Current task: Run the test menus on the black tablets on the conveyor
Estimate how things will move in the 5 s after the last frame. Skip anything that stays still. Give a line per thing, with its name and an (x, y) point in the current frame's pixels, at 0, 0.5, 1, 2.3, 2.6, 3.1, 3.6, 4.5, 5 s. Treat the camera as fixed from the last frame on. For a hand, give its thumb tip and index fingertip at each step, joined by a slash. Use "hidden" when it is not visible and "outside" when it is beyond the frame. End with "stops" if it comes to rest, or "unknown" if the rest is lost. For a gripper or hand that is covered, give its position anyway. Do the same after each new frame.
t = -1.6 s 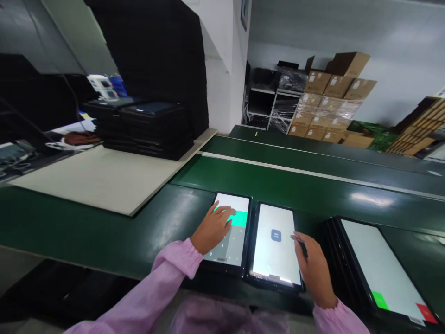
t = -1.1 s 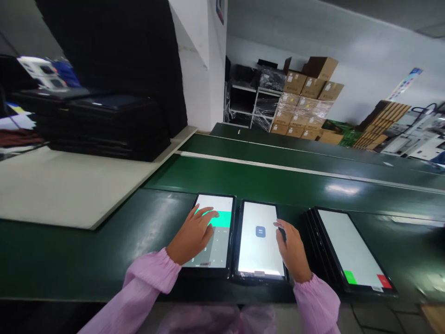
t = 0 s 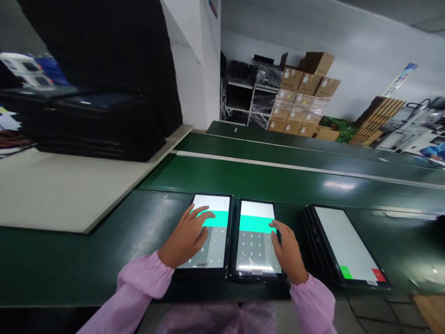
left hand: (205, 227)/(216, 220) (201, 229)/(211, 221) (201, 228)/(211, 220) (182, 236)/(199, 224) (182, 246)/(199, 232) (182, 241)/(198, 228) (212, 229)/(225, 221) (203, 228)/(219, 217) (195, 224)/(205, 214)
right hand: (274, 233)/(270, 224) (279, 233)/(276, 225) (278, 237)/(275, 227) (268, 238)/(266, 229) (260, 243)/(256, 233) (262, 241)/(258, 230) (278, 234)/(274, 225) stops

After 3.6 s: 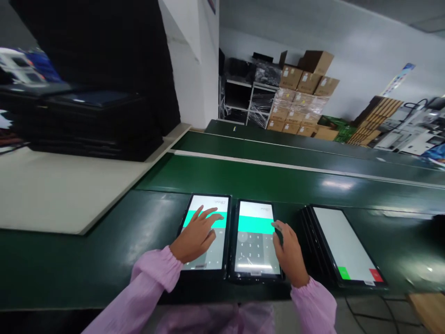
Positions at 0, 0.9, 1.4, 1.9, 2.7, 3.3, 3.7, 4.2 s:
left hand: (210, 230)/(223, 222) (201, 229)/(216, 219) (193, 226)/(203, 215) (174, 214)/(175, 209) (184, 221)/(181, 229) (187, 198)/(194, 194) (193, 202)/(198, 194) (189, 197)/(194, 191)
right hand: (276, 235)/(272, 226) (272, 235)/(269, 224) (274, 233)/(270, 223) (280, 241)/(274, 235) (275, 235)/(270, 226) (280, 213)/(278, 207) (276, 211)/(271, 205) (271, 212)/(274, 202)

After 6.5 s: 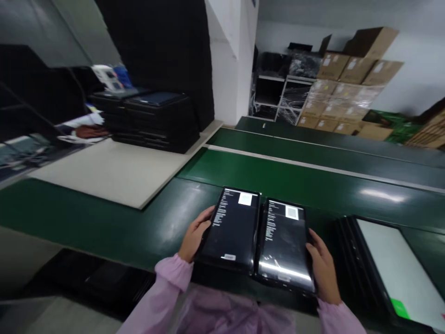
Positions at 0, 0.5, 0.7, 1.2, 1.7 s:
left hand: (213, 219)/(216, 207) (219, 204)/(220, 196) (219, 201)/(221, 194) (223, 200)/(222, 195) (221, 198)/(219, 197)
right hand: (308, 242)/(309, 230) (311, 230)/(306, 227) stops

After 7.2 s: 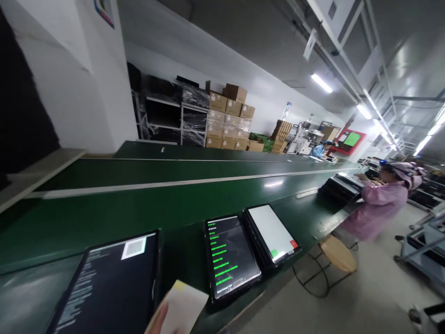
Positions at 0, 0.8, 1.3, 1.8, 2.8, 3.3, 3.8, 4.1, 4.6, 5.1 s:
white label sheet with yellow backing: hidden hidden (128, 324) (154, 321) outside (111, 332) (105, 329) (108, 328) (104, 332) (102, 329)
black pen: hidden hidden (217, 289) (187, 319) (162, 314) (157, 307) (151, 299) (148, 295) (141, 309) (128, 329)

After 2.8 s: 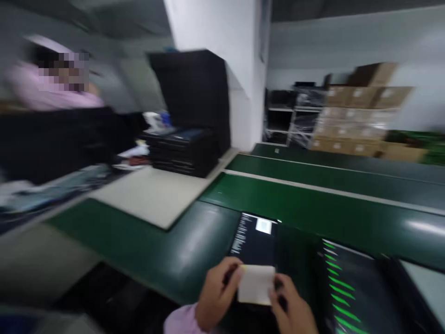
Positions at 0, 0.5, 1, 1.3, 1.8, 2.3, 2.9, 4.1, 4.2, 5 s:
white label sheet with yellow backing: (256, 284) (252, 277) (249, 271) stops
black pen: (282, 300) (279, 289) (277, 279) (275, 273) (269, 279) (262, 287) (256, 286) stops
left hand: (241, 269)/(243, 268) (244, 266)/(241, 261) (233, 261)/(235, 257) (235, 285)/(238, 269) (239, 291)/(239, 275) (238, 287)/(238, 275) (237, 285)/(238, 275) unknown

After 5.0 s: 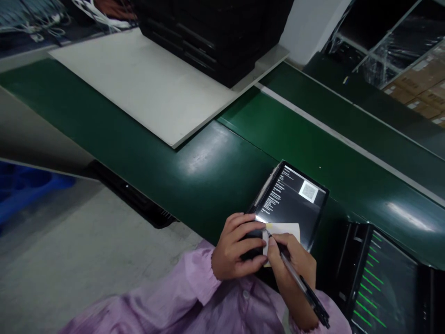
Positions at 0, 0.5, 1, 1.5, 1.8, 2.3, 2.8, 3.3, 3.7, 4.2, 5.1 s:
white label sheet with yellow backing: (281, 243) (281, 243) (281, 243) (282, 243) (282, 242) (281, 243) (281, 244) (282, 246) (282, 244) (304, 270) (307, 292)
black pen: (298, 277) (299, 280) (300, 280) (300, 279) (299, 279) (301, 281) (300, 280) (346, 322) (333, 316) (343, 317) outside
left hand: (264, 256)/(265, 243) (265, 256)/(265, 244) (265, 256)/(265, 244) (265, 256)/(265, 244) (265, 257)/(265, 244) (264, 256)/(265, 244) (264, 256)/(265, 244) (263, 266)/(267, 251) (261, 256)/(268, 252) (280, 266)/(278, 265) (303, 288)/(291, 250)
right hand: (271, 239)/(267, 242) (272, 239)/(268, 243) (273, 240)/(268, 244) (273, 240)/(269, 246) (274, 240)/(270, 244) (274, 240)/(270, 246) (274, 240)/(271, 248) (336, 265)/(332, 247) (330, 276)/(318, 255) (341, 285)/(330, 254) (352, 311)/(338, 278)

